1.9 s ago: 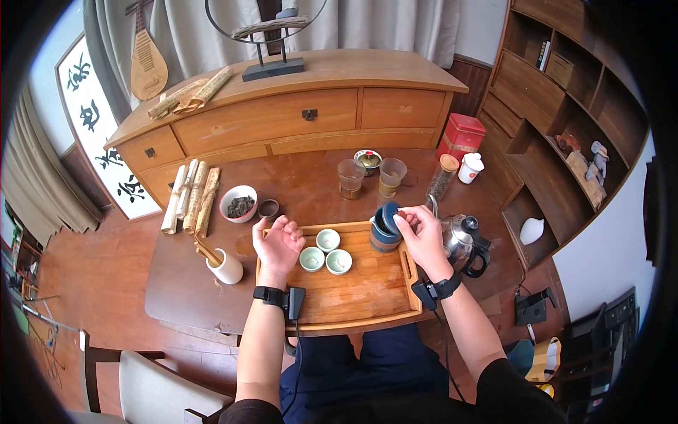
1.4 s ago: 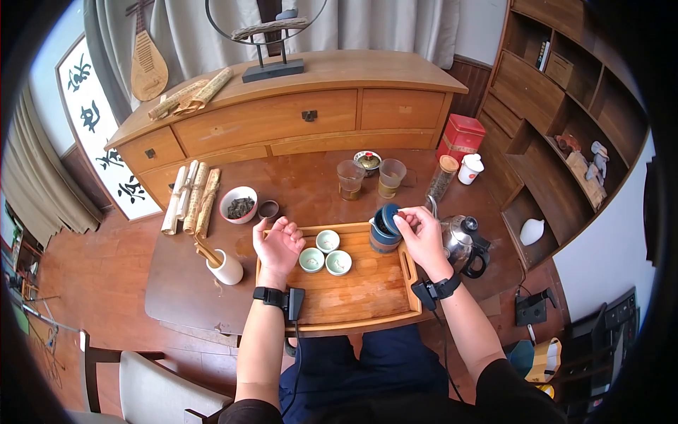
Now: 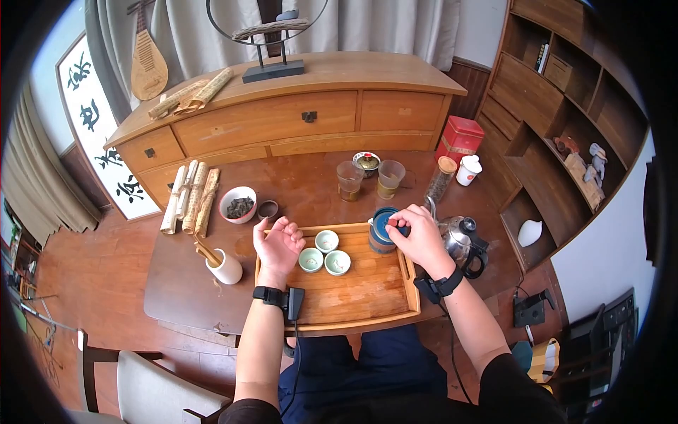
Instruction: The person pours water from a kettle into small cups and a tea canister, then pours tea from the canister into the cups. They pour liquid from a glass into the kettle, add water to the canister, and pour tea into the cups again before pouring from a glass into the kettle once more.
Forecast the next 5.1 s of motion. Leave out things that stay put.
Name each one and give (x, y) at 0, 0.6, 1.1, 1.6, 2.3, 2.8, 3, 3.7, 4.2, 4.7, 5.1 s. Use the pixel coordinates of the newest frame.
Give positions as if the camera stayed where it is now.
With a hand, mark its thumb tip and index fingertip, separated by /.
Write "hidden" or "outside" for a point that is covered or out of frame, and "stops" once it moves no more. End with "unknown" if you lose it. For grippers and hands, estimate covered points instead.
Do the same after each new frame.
blue teapot lid with red knob: (387, 224) (386, 222) (389, 221) (391, 220) (391, 220) (391, 220) (391, 220) (390, 220) (388, 220) (371, 214) (343, 219)
blue canister-shaped teapot: (381, 238) (381, 238) (381, 238) (381, 238) (381, 238) (381, 238) (381, 238) (384, 236) (385, 234) (374, 229) (353, 229)
right hand: (390, 228)/(395, 225) (390, 224)/(395, 222) (391, 221)/(397, 215) (374, 261)/(381, 265) (379, 268)/(385, 273) unknown

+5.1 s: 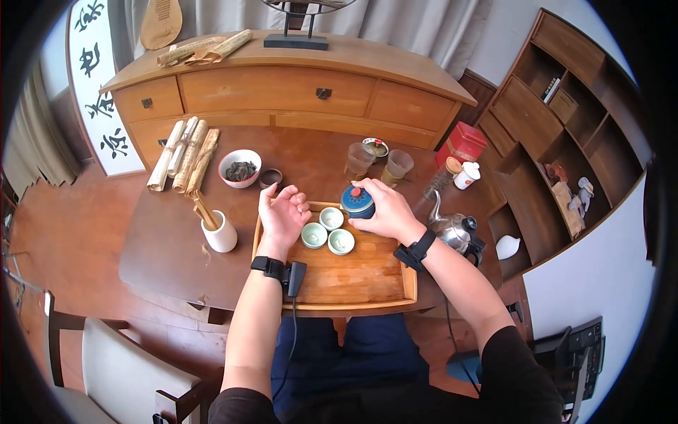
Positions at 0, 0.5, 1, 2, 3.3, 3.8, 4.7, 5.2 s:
blue teapot lid with red knob: (357, 197) (345, 200) (339, 201) (352, 189) (350, 225) (351, 224) (347, 213) (322, 209)
blue canister-shaped teapot: (359, 210) (355, 209) (351, 207) (358, 203) (364, 231) (365, 230) (359, 223) (336, 217)
right hand: (355, 220)/(358, 188) (354, 219)/(344, 189) (353, 217)/(341, 192) (355, 212)/(352, 182) (367, 241)/(349, 215) (368, 238)/(350, 212) (359, 235)/(345, 203) (338, 228)/(322, 201)

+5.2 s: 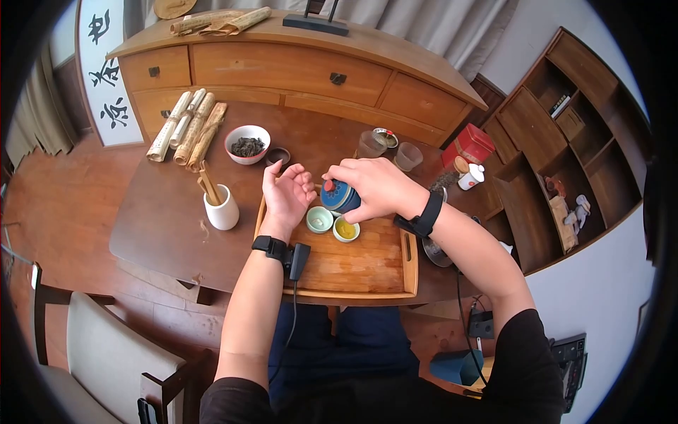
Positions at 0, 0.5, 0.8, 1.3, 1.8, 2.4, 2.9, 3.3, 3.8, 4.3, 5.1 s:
blue teapot lid with red knob: (335, 192) (330, 199) (330, 197) (330, 196) (333, 193) (405, 187) (406, 198) stops
blue canister-shaped teapot: (347, 202) (342, 206) (342, 204) (343, 203) (344, 202) (396, 205) (396, 212) stops
left hand: (277, 160)/(299, 170) (276, 159)/(297, 169) (276, 159)/(298, 169) (278, 160)/(299, 170) (278, 160)/(300, 170) (280, 161)/(300, 171) (282, 162)/(303, 172) (283, 162)/(305, 171) (286, 162)/(306, 172) (290, 165)/(312, 179) (284, 162)/(307, 172)
right hand: (350, 213)/(336, 184) (346, 217)/(332, 186) (348, 214)/(329, 182) (348, 214)/(330, 182) (348, 213)/(335, 180) (390, 209)/(406, 178) (393, 212)/(413, 186) (412, 221)/(436, 197) (399, 236)/(406, 241) (399, 223)/(396, 232) (395, 235)/(409, 244)

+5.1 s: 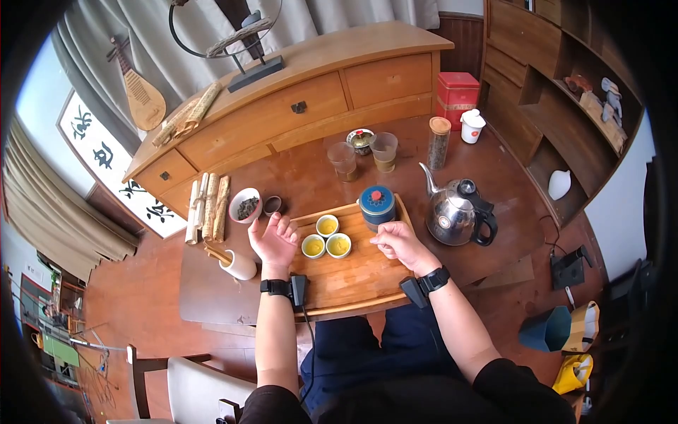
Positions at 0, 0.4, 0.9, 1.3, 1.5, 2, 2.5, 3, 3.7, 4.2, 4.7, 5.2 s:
small pale green teacup: (314, 247) (314, 247) (314, 246) (281, 227) (258, 221) (257, 227) (255, 233) (253, 239) stops
small pale green teacup: (327, 226) (327, 226) (327, 226) (327, 226) (327, 226) (327, 226) (327, 226) (331, 222) (308, 192) (305, 195) stops
left hand: (254, 218)/(276, 218) (267, 203)/(278, 210) (324, 263)/(312, 235) (288, 239)/(278, 222) (269, 231)/(255, 217) (260, 246)/(254, 233) (282, 221)/(273, 214) (345, 225)/(321, 220) (313, 194)/(300, 187) (318, 198)/(299, 186) (347, 264)/(330, 237) (347, 259)/(337, 233)

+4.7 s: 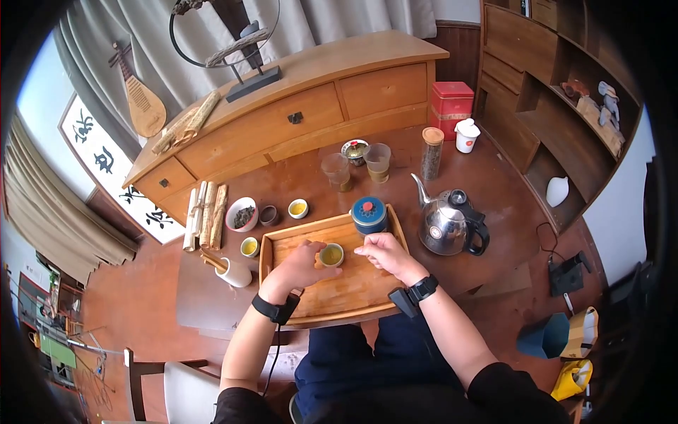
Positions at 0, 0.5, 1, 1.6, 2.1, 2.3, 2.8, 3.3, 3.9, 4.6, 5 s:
small pale green teacup: (332, 255) (332, 255) (325, 195) (340, 205) (320, 244) (315, 270) (303, 359) (306, 365) (299, 229) (318, 232) (321, 241)
left hand: (339, 273)/(323, 246) (339, 268)/(330, 242) (334, 208)/(320, 191) (347, 220)/(336, 195) (329, 267)/(318, 227) (323, 299)/(317, 250) (325, 402)/(337, 325) (318, 407)/(333, 323) (312, 262)/(306, 212) (327, 247)/(322, 226) (326, 253)/(320, 231)

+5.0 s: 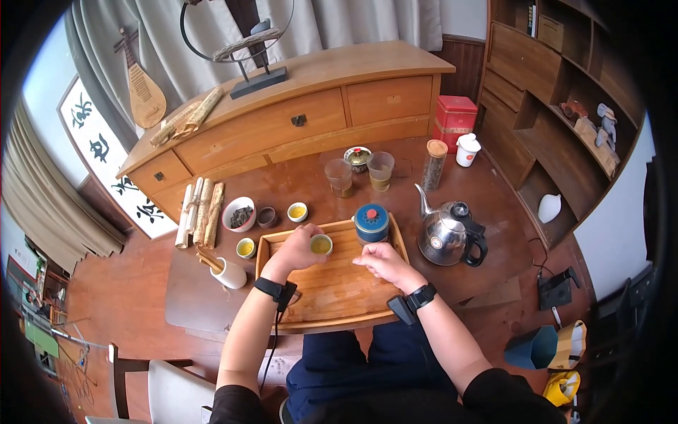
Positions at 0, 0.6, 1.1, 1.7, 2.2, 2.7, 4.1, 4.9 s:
left hand: (326, 258)/(320, 235) (324, 269)/(319, 241) (326, 268)/(319, 241) (326, 268)/(319, 241) (328, 266)/(321, 241) (328, 265)/(321, 241) (289, 235)/(281, 224) (248, 243)/(259, 227)

